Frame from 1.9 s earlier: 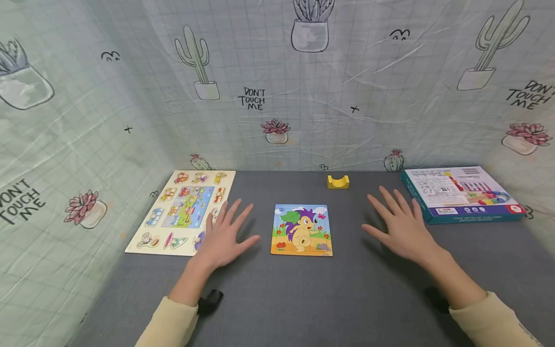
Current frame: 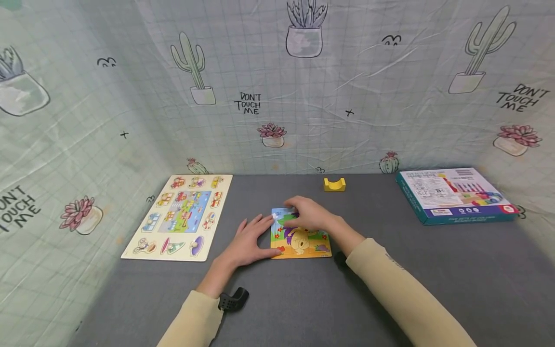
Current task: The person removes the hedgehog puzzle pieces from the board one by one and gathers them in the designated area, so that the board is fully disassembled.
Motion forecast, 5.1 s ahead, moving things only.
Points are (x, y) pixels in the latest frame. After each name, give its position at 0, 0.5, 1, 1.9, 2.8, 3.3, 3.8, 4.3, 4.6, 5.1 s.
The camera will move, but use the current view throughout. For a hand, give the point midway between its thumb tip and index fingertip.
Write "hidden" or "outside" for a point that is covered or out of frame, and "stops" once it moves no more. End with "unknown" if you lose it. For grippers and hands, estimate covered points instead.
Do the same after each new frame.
blue sky and green leaf corner puzzle piece: (284, 217) (284, 217) (283, 217) (287, 211) (330, 203) (335, 208) stops
right hand: (282, 215) (278, 219) (279, 219) (285, 207) (329, 198) (334, 202) (332, 202) (330, 209) (330, 210) (328, 205)

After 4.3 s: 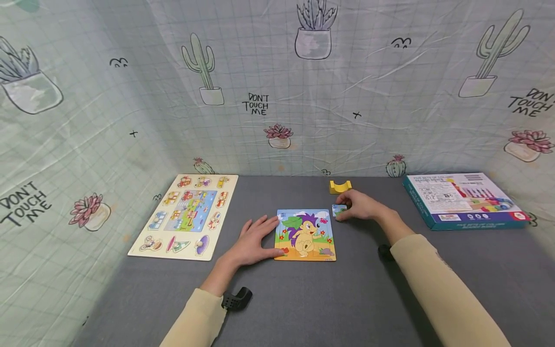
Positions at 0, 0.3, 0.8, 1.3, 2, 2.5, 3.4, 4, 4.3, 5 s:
right hand: (336, 211) (336, 213) (333, 208) (311, 209) (301, 220) (300, 222) (301, 217) (302, 215) (302, 214) (300, 218)

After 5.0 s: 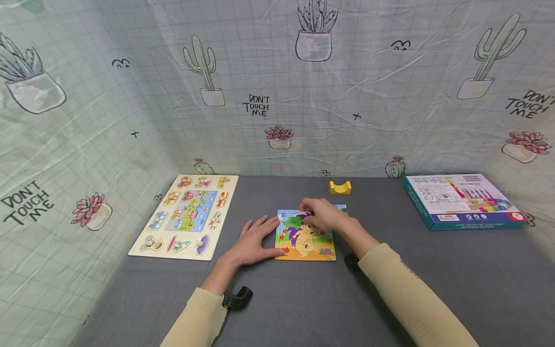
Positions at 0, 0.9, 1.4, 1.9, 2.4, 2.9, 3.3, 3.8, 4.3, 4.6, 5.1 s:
green leaf and purple spikes puzzle piece: (304, 217) (302, 215) (319, 206) (349, 208) (359, 209) stops
right hand: (300, 218) (301, 215) (318, 205) (348, 206) (357, 206) (358, 207) (360, 210) (359, 210) (354, 206) (338, 206) (315, 216)

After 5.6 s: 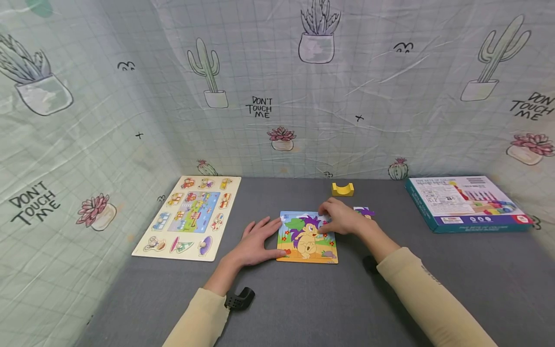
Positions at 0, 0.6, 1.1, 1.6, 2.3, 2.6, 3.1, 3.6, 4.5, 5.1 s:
cloud and butterfly corner puzzle piece: (323, 221) (322, 219) (320, 218) (332, 210) (369, 208) (378, 211) (384, 213) stops
right hand: (317, 224) (317, 221) (318, 215) (331, 207) (367, 204) (376, 207) (382, 209) (382, 211) (379, 211) (359, 202)

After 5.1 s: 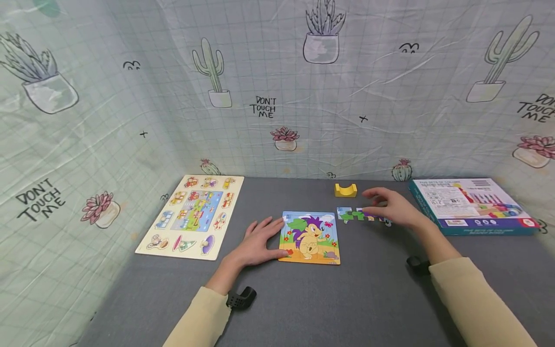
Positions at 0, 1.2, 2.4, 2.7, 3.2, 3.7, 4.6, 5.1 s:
red flower and purple spikes puzzle piece: (293, 237) (293, 237) (293, 235) (293, 235) (296, 232) (310, 227) (345, 225) (349, 229)
right hand: (362, 203) (298, 231) (295, 231) (296, 230) (298, 225) (310, 219) (348, 220) (352, 224)

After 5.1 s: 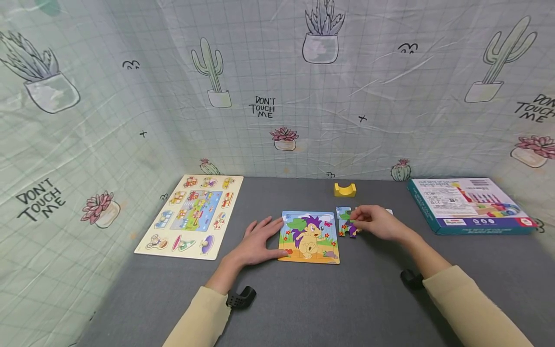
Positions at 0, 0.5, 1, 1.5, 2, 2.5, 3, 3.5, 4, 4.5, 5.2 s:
right hand: (351, 223) (349, 226) (348, 233) (349, 233) (349, 233) (345, 227) (320, 223) (307, 230) (306, 232) (306, 230) (307, 225)

